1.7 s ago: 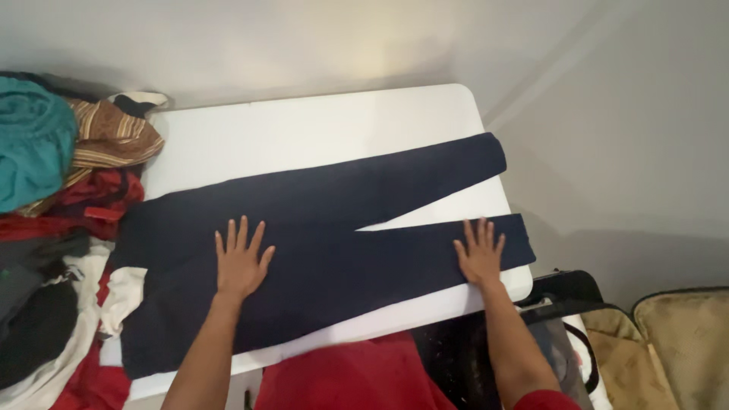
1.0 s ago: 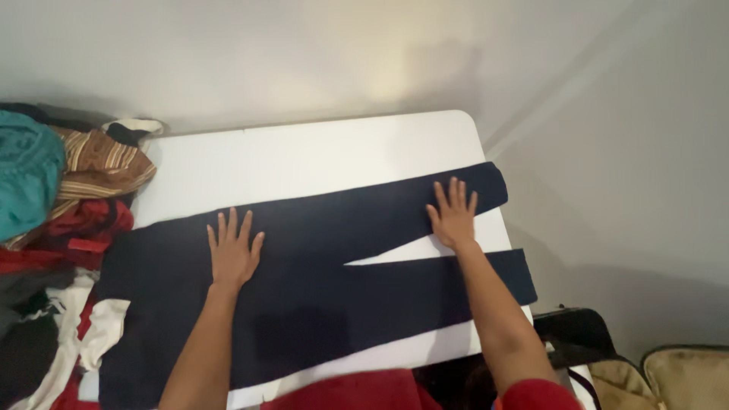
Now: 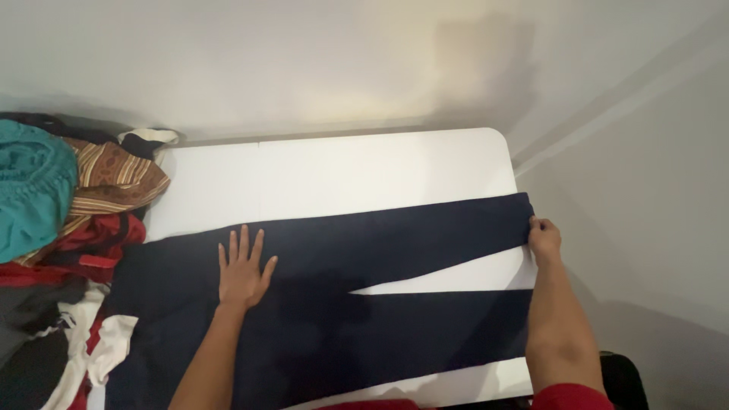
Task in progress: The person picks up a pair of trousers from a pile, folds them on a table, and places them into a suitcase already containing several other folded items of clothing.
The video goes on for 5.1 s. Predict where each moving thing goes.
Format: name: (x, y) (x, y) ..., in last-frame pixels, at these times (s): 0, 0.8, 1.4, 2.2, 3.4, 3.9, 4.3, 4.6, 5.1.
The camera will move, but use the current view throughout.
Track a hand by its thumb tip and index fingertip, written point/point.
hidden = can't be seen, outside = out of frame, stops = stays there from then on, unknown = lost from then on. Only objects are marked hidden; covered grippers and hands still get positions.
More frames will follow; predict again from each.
navy blue trousers: (308, 296) (312, 299) (301, 306) (301, 306) (300, 290) (310, 282) (312, 267) (313, 248) (320, 233)
white garment: (77, 353) (77, 353) (77, 353) (40, 394) (88, 319) stops
left hand: (275, 258)/(259, 230) (276, 259)/(259, 230) (195, 277)/(178, 254) (75, 389)/(76, 371) (97, 387)/(89, 373) (101, 372)/(103, 357) (105, 288)/(106, 278) (119, 250)/(123, 248) (133, 221)/(127, 229)
right hand: (532, 214)/(533, 222) (526, 191)/(535, 196) (477, 211)/(502, 192) (338, 313)/(339, 284) (526, 330)/(520, 326) (563, 300)/(559, 291) (559, 244)/(549, 235) (540, 204)/(541, 204) (522, 182)/(529, 184)

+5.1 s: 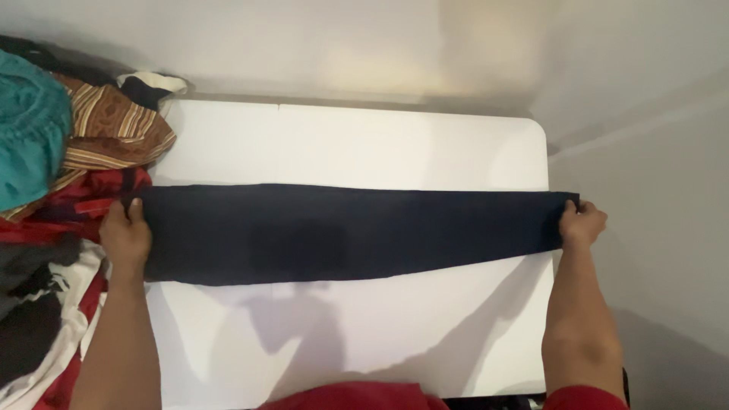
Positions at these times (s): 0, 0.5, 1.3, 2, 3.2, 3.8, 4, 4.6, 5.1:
navy blue trousers: (342, 232) (344, 218) (340, 245) (336, 297) (333, 292) (342, 296) (342, 296) (336, 294) (359, 307)
left hand: (138, 203)/(130, 211) (130, 179)/(129, 186) (300, 239)/(287, 209) (337, 288)/(338, 273) (439, 273)/(434, 263) (449, 300)/(451, 283) (448, 316)/(456, 286) (444, 316)/(452, 288) (403, 294)/(409, 265)
right hand: (568, 199)/(576, 202) (570, 198)/(578, 200) (584, 245)/(582, 260) (522, 312)/(538, 301) (549, 319)/(567, 326) (470, 305)/(484, 280) (454, 302)/(463, 273) (564, 304)/(571, 313) (436, 299)/(449, 274)

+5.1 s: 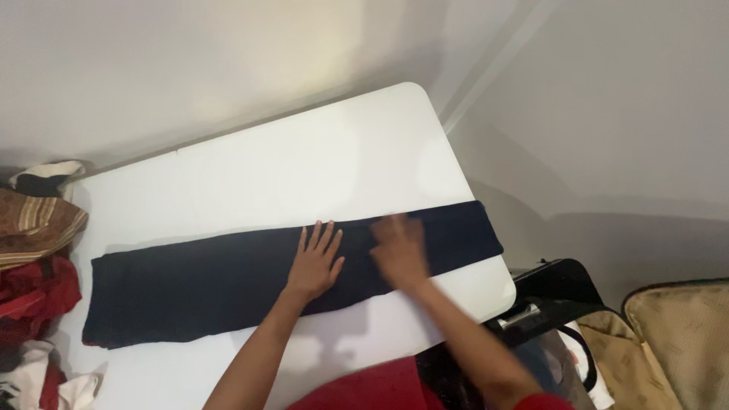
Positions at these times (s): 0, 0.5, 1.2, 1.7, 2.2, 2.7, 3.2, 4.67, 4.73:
navy blue trousers: (285, 273) (285, 273) (285, 273) (285, 273) (285, 273) (285, 273) (255, 291) (240, 297) (242, 297)
left hand: (342, 259)/(339, 232) (351, 271)/(337, 227) (380, 260)/(376, 225) (368, 265)/(364, 234) (277, 281)/(263, 250) (171, 306)/(147, 280) (119, 352)/(94, 362) (99, 361)/(95, 364) (99, 360)/(96, 363)
right hand: (374, 253)/(377, 228) (439, 241)/(452, 213) (377, 270)/(390, 246) (386, 273)/(398, 247) (392, 242)/(400, 214) (390, 242)/(396, 214) (279, 292)/(273, 259) (100, 290)/(104, 275) (105, 291)/(106, 276)

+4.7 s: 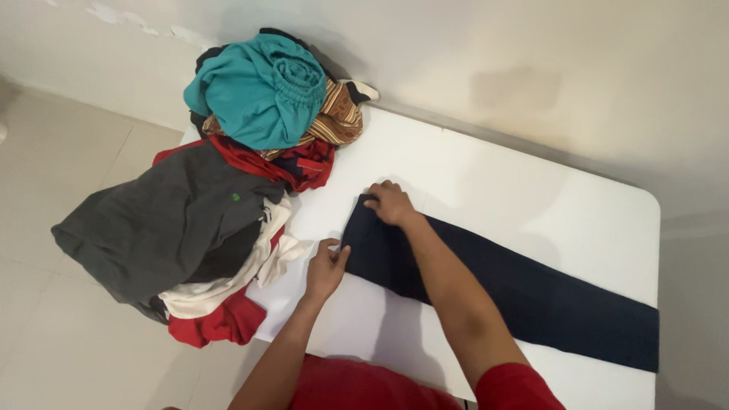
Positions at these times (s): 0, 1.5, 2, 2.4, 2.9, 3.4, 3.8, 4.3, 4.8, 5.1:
navy blue trousers: (487, 285) (480, 283) (480, 283) (484, 291) (484, 292) (476, 326) (467, 282) stops
left hand: (349, 249)/(338, 248) (393, 231)/(391, 202) (390, 285)/(400, 260) (350, 274)/(368, 258) (358, 267)/(366, 255) (344, 247)/(344, 241) (344, 225)/(343, 214) (457, 245)/(446, 236) (510, 261)/(505, 256) (519, 261)/(521, 249)
right hand: (367, 203)/(370, 193) (445, 288)/(465, 268) (592, 352)/(614, 359) (660, 367)/(660, 370) (671, 374)/(683, 366) outside (660, 298)/(663, 305) (684, 335)/(688, 345) stops

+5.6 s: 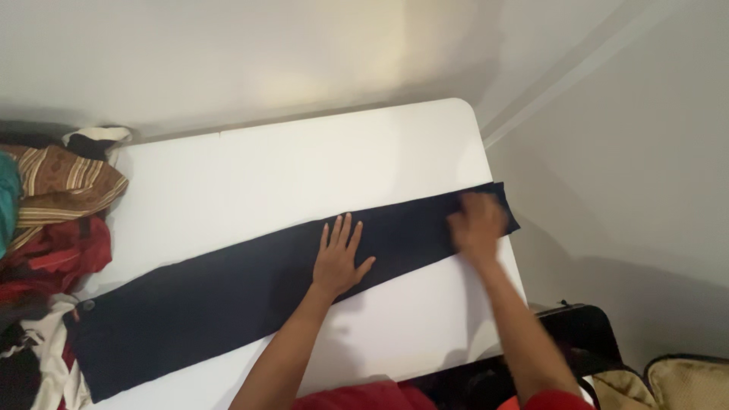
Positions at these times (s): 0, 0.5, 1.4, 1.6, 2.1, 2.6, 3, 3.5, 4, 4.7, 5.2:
left hand: (372, 256)/(359, 221) (378, 262)/(358, 219) (376, 260)/(357, 217) (375, 261)/(356, 219) (373, 261)/(354, 217) (372, 260)/(352, 216) (304, 277)/(286, 244) (227, 247)/(220, 235) (218, 246)/(206, 250) (153, 265)/(131, 275) (164, 304)/(153, 282)
right hand: (453, 217)/(464, 199) (440, 219)/(446, 189) (496, 191)/(502, 199) (504, 192)/(503, 210) (456, 202)/(466, 181) (393, 229)/(399, 198) (376, 234)/(378, 204) (277, 235)/(275, 225) (266, 234)/(271, 228) (268, 226)/(282, 217) (183, 307)/(180, 272)

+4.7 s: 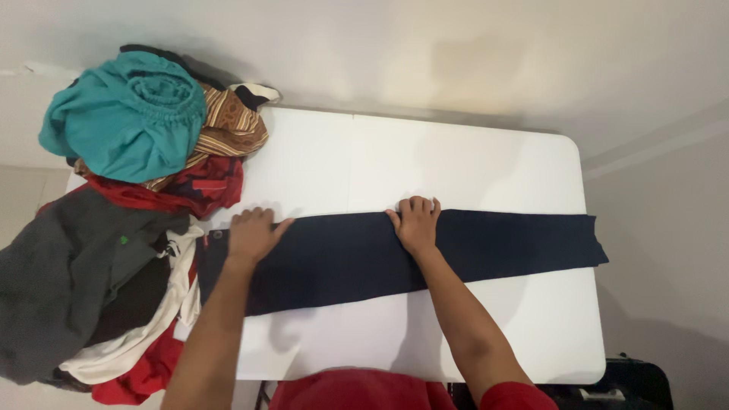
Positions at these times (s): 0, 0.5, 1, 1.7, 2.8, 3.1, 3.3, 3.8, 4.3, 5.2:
navy blue trousers: (385, 254) (385, 254) (385, 254) (385, 254) (385, 254) (385, 254) (387, 262) (393, 265) (383, 259) (402, 257)
left hand: (289, 220)/(267, 223) (298, 254)/(293, 233) (308, 255)/(297, 225) (393, 259)/(387, 228) (442, 268)/(433, 225) (441, 267)/(431, 225) (438, 267)/(433, 228) (430, 270)/(430, 240) (219, 291)/(197, 286) (226, 305)/(229, 306)
right hand: (389, 212)/(402, 207) (308, 262)/(312, 231) (322, 309)/(323, 274) (389, 293)/(408, 270) (545, 238)/(559, 218) (562, 234)/(583, 219) (587, 234)/(604, 231) (604, 251)/(616, 262) (397, 250)/(397, 237) (223, 242)/(240, 230)

